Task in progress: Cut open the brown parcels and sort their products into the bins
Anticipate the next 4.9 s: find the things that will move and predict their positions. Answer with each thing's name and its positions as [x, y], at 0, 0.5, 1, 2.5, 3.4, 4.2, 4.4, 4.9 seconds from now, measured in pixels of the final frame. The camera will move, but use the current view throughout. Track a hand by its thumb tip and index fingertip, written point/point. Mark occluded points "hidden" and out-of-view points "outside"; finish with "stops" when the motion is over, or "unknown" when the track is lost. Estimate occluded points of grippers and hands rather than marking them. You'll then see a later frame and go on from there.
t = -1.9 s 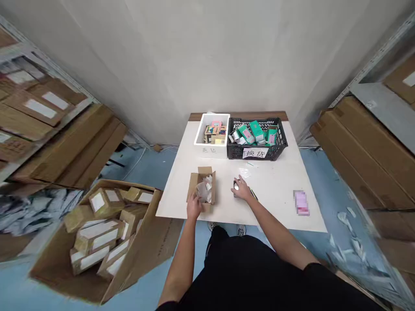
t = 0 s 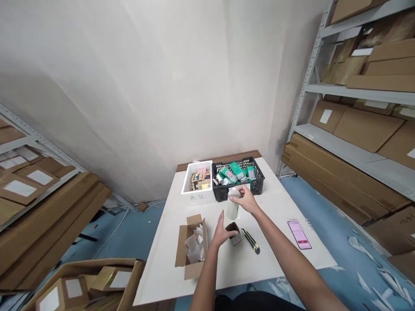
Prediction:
pale bottle with silver cap: [233, 204] [222, 207] [227, 201] [226, 202] [231, 222] [232, 232] [234, 229] [230, 221]
left hand: [237, 230]/[225, 209] [227, 200]/[210, 184] [228, 196]/[211, 178] [230, 199]/[220, 186] [232, 222]/[226, 209] [233, 238]/[227, 232] [235, 237]/[229, 231] [230, 228]/[227, 222]
right hand: [230, 198]/[236, 192] [227, 212]/[225, 195] [226, 219]/[232, 191] [226, 221]/[237, 193] [240, 224]/[242, 232] [237, 232]/[240, 232] [234, 237]/[239, 228] [230, 228]/[235, 221]

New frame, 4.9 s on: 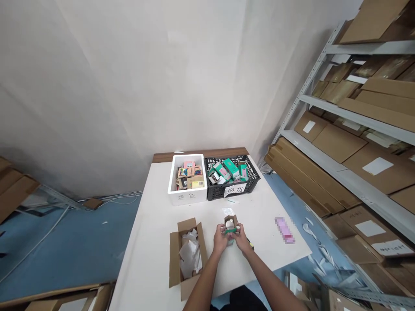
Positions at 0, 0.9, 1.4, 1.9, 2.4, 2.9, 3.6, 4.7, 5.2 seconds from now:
open cardboard box with packing paper: [189, 257] [189, 257] [193, 260] [196, 249] [210, 228] [335, 257] hidden hidden hidden
small green product box: [231, 228] [227, 172] stops
left hand: [230, 233]/[225, 226] [227, 174]/[219, 169] [191, 240]/[187, 232] [190, 290]/[190, 278] [203, 259]/[205, 258] [322, 293]/[325, 292] unknown
right hand: [231, 232]/[235, 224] [240, 173]/[241, 164] [209, 216]/[207, 204] [205, 280]/[201, 265] [220, 256]/[217, 253] outside/[346, 309] unknown

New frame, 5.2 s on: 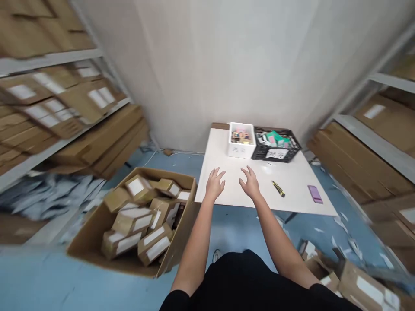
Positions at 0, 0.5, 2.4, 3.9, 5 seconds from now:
taped brown parcel with white label: [132, 221] [132, 221] [131, 217] [241, 175] [247, 168]
left hand: [224, 181]/[226, 172] [174, 192]/[172, 184] [137, 226]/[124, 225] [240, 175]/[232, 167] [244, 172]/[244, 160]
right hand: [241, 179]/[241, 170] [183, 182]/[178, 174] [144, 213]/[135, 206] [245, 175]/[247, 168] [266, 166]/[266, 160]

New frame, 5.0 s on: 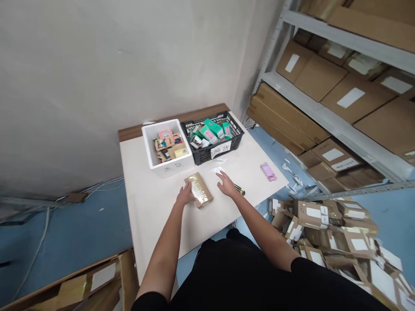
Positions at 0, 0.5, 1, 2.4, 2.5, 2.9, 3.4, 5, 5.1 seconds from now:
taped brown parcel with white label: [199, 189] [206, 192] [207, 192] [208, 192] [208, 191] [211, 194] [211, 193] [206, 195] [205, 196]
black and yellow utility knife: [239, 189] [239, 187] [228, 181] [221, 204] [220, 203] [234, 199] [238, 199] [214, 177] [217, 179]
left hand: [197, 200]/[192, 181] [206, 201]/[197, 186] [209, 203]/[198, 188] [212, 202]/[201, 186] [210, 202]/[201, 186] [220, 199]/[206, 189] [219, 199]/[215, 188] [200, 207]/[201, 203] unknown
right hand: [219, 183]/[216, 174] [240, 184]/[240, 179] [230, 188]/[228, 182] [226, 210]/[220, 202] [227, 209]/[221, 203] [230, 198]/[233, 196] [233, 191]/[235, 197] [208, 182]/[214, 179] [211, 187]/[217, 184]

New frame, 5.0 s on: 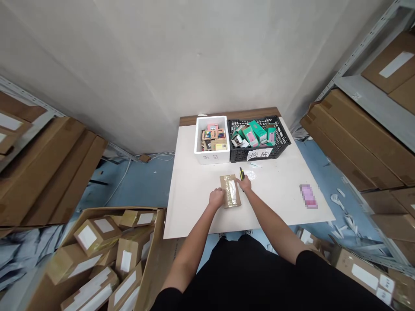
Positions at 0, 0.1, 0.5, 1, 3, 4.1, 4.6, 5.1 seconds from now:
taped brown parcel with white label: [230, 191] [229, 191] [223, 190] [223, 190] [221, 188] [223, 193] [224, 192] [223, 189]
black and yellow utility knife: [243, 176] [246, 180] [243, 180] [249, 198] [236, 200] [221, 181] [234, 206] [246, 213]
right hand: [236, 180]/[242, 179] [237, 185]/[243, 185] [236, 187]/[243, 185] [243, 189]/[245, 195] [233, 190]/[233, 193] [220, 186]/[219, 179] [234, 212]/[232, 205] [242, 211]/[245, 202]

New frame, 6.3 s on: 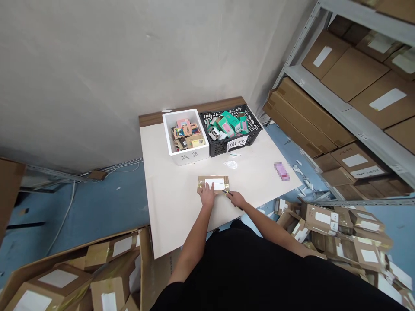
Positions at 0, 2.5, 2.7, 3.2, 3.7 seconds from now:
black and yellow utility knife: [232, 198] hidden [238, 191] [234, 195] [229, 198]

